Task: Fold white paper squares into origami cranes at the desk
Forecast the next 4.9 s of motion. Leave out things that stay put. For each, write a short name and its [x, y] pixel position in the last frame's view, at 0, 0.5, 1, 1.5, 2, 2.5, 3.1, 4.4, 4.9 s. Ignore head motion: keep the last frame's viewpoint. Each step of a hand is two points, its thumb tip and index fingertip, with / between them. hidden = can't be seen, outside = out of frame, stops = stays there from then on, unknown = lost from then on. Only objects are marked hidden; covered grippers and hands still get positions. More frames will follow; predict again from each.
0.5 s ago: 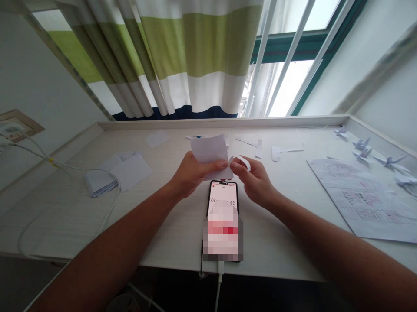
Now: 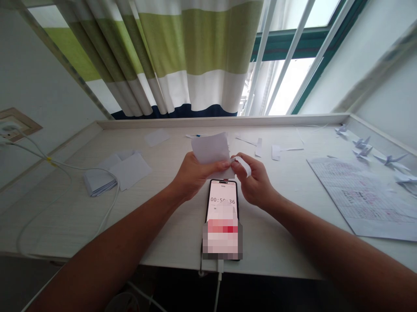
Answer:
curled white paper strip: [242, 163] [234, 155] [236, 160] [240, 155] [239, 157] [241, 156] [238, 157] hidden hidden
right hand: [229, 158]/[235, 173] [231, 157]/[231, 171] [227, 163]/[229, 173] [232, 155]/[233, 169] [225, 162]/[230, 171] [229, 156]/[230, 167] [227, 161]/[226, 170] [227, 163]/[225, 168] [228, 169]/[227, 175]

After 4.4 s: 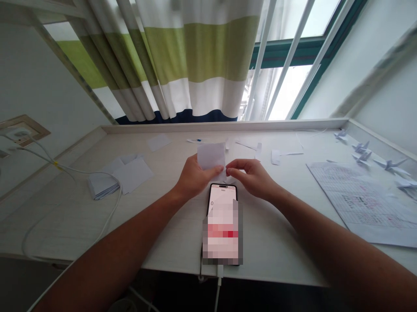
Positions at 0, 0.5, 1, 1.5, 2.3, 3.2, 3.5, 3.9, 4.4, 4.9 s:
white paper square: [212, 159] [215, 163] [217, 164] [203, 154] [210, 161] [206, 157] [213, 163] [215, 165] [217, 167] [214, 164]
left hand: [224, 168]/[218, 161] [227, 172]/[220, 164] [231, 171]/[223, 162] [220, 159]/[212, 154] [224, 160]/[218, 160] [221, 156]/[214, 157] [226, 164]/[220, 165] [227, 168]/[222, 168] [228, 170]/[223, 171] [225, 167]/[220, 169]
right hand: [227, 168]/[225, 173] [227, 173]/[227, 179] [228, 171]/[229, 177] [242, 160]/[241, 164] [228, 164]/[225, 166] [247, 156]/[246, 160] [226, 168]/[228, 169] [227, 167]/[227, 171] [228, 169]/[229, 173] [239, 159]/[238, 163]

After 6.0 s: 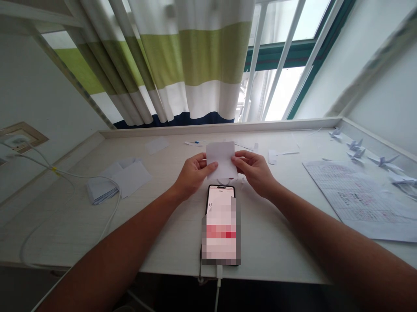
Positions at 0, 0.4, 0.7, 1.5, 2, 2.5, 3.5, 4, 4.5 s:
white paper square: [221, 160] [220, 159] [220, 160] [222, 171] [222, 158] [225, 155] [229, 156] stops
left hand: [223, 162]/[220, 155] [222, 161]/[218, 155] [220, 161]/[219, 159] [222, 166]/[222, 172] [219, 162]/[211, 155] [220, 163]/[218, 158] [226, 168]/[225, 167] [230, 174]/[228, 167] [232, 172]/[230, 171]
right hand: [230, 158]/[230, 158] [229, 159]/[229, 157] [231, 159]/[228, 155] [231, 158]/[231, 157] [237, 158]/[237, 144] [232, 157]/[229, 157] [232, 156]/[236, 144] [230, 161]/[233, 148] [228, 159]/[233, 149]

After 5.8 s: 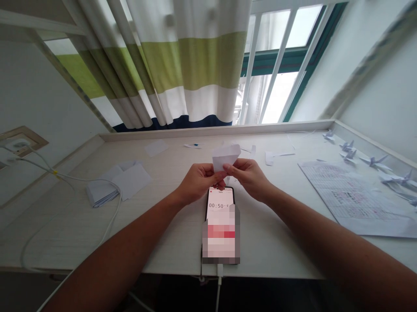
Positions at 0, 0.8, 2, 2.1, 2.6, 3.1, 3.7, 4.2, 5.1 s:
white paper square: [225, 159] [230, 156] [226, 158] [228, 157] [229, 154] [232, 155] [238, 154] [231, 151] [228, 156]
left hand: [230, 174]/[227, 176] [233, 178]/[224, 186] [230, 170]/[228, 176] [232, 172]/[228, 179] [233, 173]/[227, 182] [234, 174]/[232, 181] [232, 175]/[232, 184] [230, 173]/[229, 179] [231, 175]/[228, 183]
right hand: [224, 164]/[223, 170] [231, 155]/[232, 166] [223, 168]/[222, 171] [225, 163]/[225, 170] [228, 157]/[230, 171] [246, 141]/[234, 164] [253, 137]/[240, 161] [227, 161]/[228, 173] [265, 129]/[257, 136]

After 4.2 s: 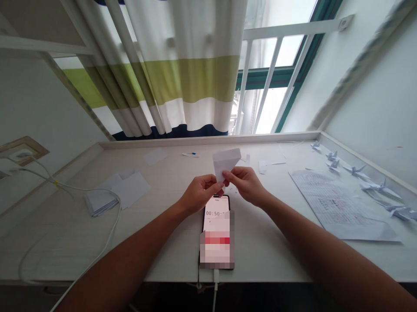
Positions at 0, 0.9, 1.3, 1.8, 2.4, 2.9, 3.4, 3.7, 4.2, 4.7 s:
white paper square: [225, 162] [223, 167] [223, 167] [220, 174] [214, 172] [216, 169] [217, 169] [216, 172] [216, 173] [218, 178]
left hand: [225, 182]/[224, 188] [225, 184]/[223, 192] [226, 187]/[228, 188] [218, 174]/[217, 184] [209, 166]/[204, 164] [213, 172]/[210, 161] [212, 171]/[210, 163] [211, 171]/[213, 167] [211, 172]/[212, 171] [214, 173]/[213, 173]
right hand: [222, 172]/[223, 183] [256, 143]/[249, 149] [223, 172]/[224, 178] [226, 168]/[224, 171] [224, 173]/[227, 158] [225, 170]/[223, 164] [226, 169]/[223, 164] [225, 169]/[221, 166] [226, 167]/[224, 169] [224, 168]/[224, 169]

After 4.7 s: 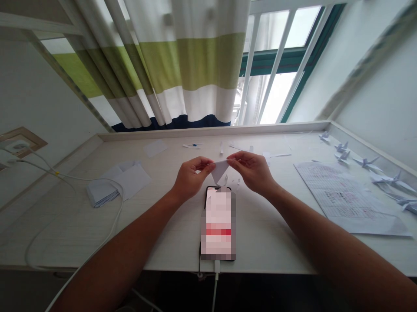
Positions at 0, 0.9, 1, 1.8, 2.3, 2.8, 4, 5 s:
white paper square: [220, 170] [220, 175] [220, 175] [222, 179] [227, 160] [223, 166] [223, 169] [219, 172]
left hand: [216, 165]/[215, 165] [218, 168]/[220, 169] [218, 168]/[219, 170] [224, 175]/[223, 173] [228, 179]/[223, 172] [220, 168]/[219, 157] [220, 166]/[219, 167] [221, 170]/[221, 170]
right hand: [226, 160]/[226, 160] [224, 163]/[224, 165] [224, 163]/[224, 166] [222, 166]/[223, 167] [228, 158]/[232, 151] [221, 169]/[225, 158] [219, 172]/[223, 163] [222, 166]/[220, 160]

